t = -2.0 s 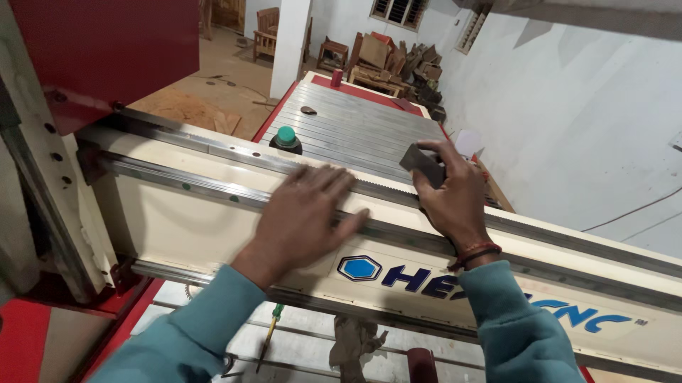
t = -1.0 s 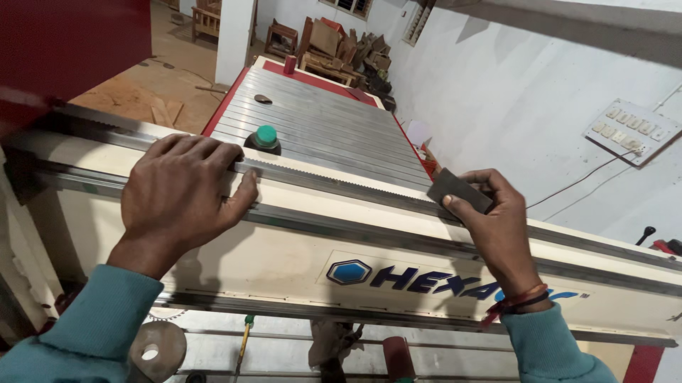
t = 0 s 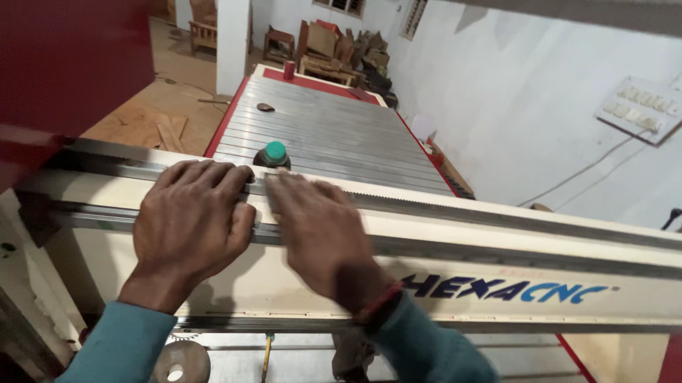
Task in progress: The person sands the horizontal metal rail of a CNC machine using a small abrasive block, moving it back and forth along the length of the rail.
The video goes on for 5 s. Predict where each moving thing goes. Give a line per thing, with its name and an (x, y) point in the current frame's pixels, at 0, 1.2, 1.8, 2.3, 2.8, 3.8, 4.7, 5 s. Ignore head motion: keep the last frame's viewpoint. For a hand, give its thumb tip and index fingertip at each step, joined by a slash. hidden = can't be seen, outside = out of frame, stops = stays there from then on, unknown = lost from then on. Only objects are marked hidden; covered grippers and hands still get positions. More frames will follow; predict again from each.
dark folded abrasive pad: (271, 185) hidden hidden (500, 216) (506, 201) (476, 229) (416, 223) (418, 220)
right hand: (293, 216)/(283, 183) (288, 213)/(290, 187) (320, 227)/(322, 213) (511, 211)/(505, 202) (505, 199)/(506, 192) (477, 240)/(469, 214) (431, 250)/(412, 209) (341, 229)/(341, 189)

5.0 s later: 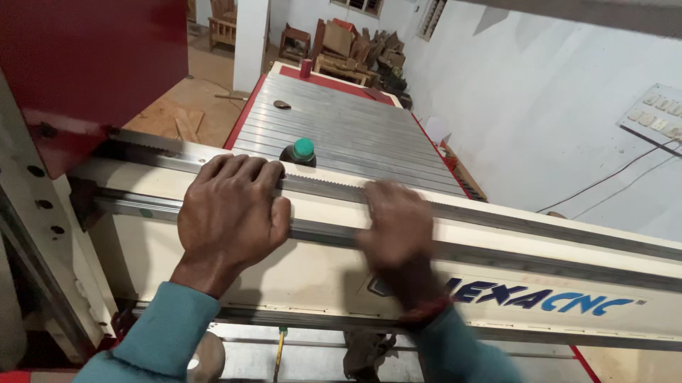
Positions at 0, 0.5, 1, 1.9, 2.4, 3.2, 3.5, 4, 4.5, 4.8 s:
dark folded abrasive pad: (443, 217) (445, 213) (484, 220) hidden hidden (499, 229) (471, 222) (420, 209) (488, 222) (479, 222)
right hand: (368, 222)/(368, 184) (454, 235)/(447, 203) (488, 232)/(481, 211) (351, 225)/(344, 193) (340, 238)/(333, 207) (499, 238)/(490, 219) (343, 230)/(339, 204) (421, 234)/(423, 199) (498, 238)/(485, 215) (357, 235)/(360, 194)

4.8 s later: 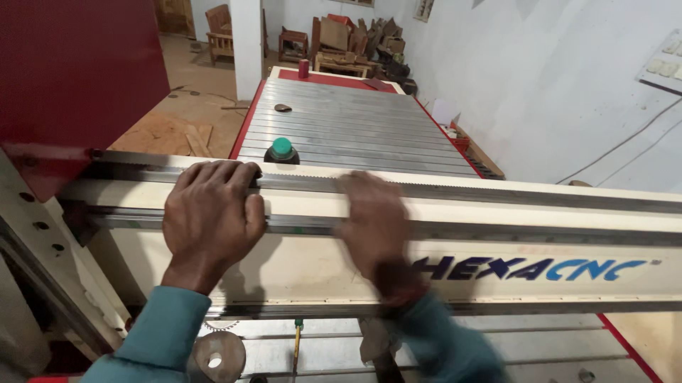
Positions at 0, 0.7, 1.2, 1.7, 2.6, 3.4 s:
dark folded abrasive pad: (466, 197) (439, 199) (481, 199) (434, 195) (346, 186) (338, 161)
right hand: (342, 222)/(340, 181) (442, 202)/(436, 181) (491, 216)/(477, 189) (305, 201)/(289, 174) (365, 223)/(345, 177) (338, 169)/(331, 157)

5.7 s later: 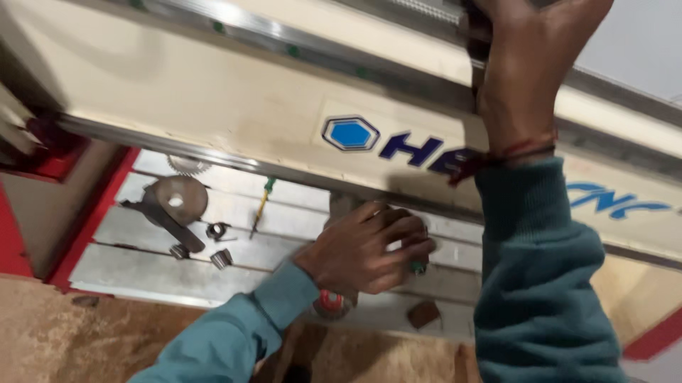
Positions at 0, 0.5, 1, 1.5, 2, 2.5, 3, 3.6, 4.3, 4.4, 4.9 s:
dark folded abrasive pad: hidden (484, 223) (463, 256) (417, 232) (464, 173) outside outside outside outside (605, 70) (403, 232)
dirty brown rag: (346, 206) (363, 210) (361, 215) (396, 211) (413, 136) outside outside outside outside outside (391, 219)
left hand: (406, 266)/(420, 242) (354, 237)/(362, 199) (356, 217)/(354, 205) (408, 213)/(417, 201) (377, 195)/(354, 76) outside outside outside outside (299, 31)/outside (379, 237)/(372, 202)

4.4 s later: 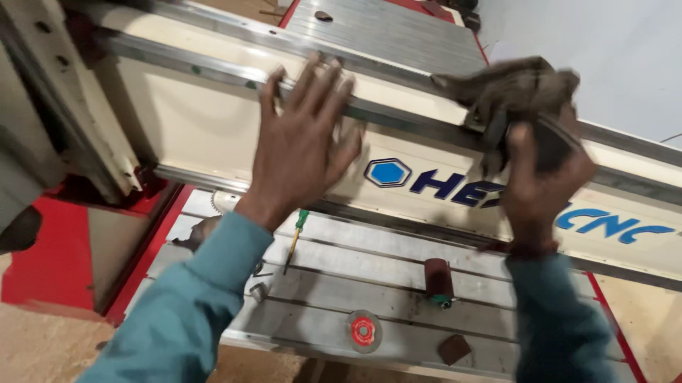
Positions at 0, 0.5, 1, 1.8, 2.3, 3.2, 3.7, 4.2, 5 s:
dark folded abrasive pad: (548, 141) (428, 266) (498, 253) (510, 169) (519, 107) hidden hidden (556, 106) (506, 84)
dirty brown rag: (509, 96) (417, 255) (387, 248) stops
left hand: (359, 128)/(346, 77) (409, 268)/(401, 241) (403, 252)/(416, 236) (317, 41)/(309, 21) (312, 54)/(312, 23) (309, 52)/(310, 18) (307, 58)/(307, 23) (303, 55)/(306, 22) (200, 10)/outside
right hand: (516, 131)/(533, 109) (420, 263)/(424, 256) (492, 246)/(494, 232) (418, 84)/(427, 52) (504, 115)/(510, 89) (387, 74)/(382, 55) (442, 92)/(438, 67) (551, 109)/(553, 96) (500, 86)/(501, 71)

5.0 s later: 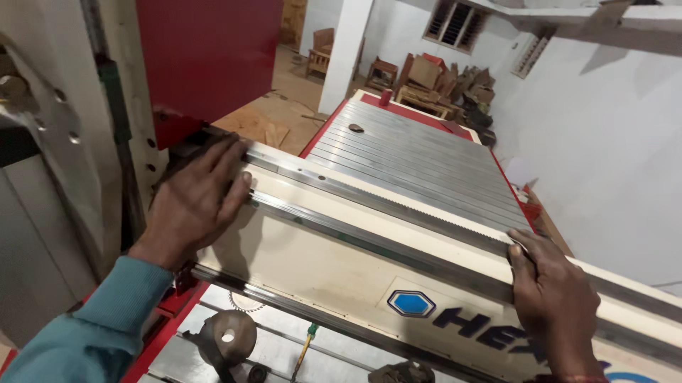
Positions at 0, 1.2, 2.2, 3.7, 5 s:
dark folded abrasive pad: (519, 246) (489, 257) (551, 276) hidden (591, 271)
left hand: (255, 180)/(244, 144) (427, 284)/(416, 222) (353, 262)/(339, 195) (354, 253)/(341, 194) (352, 252)/(333, 190)
right hand: (513, 249)/(513, 231) (490, 261)/(487, 245) (544, 281)/(542, 261) (373, 238)/(369, 213) (598, 263)/(590, 251)

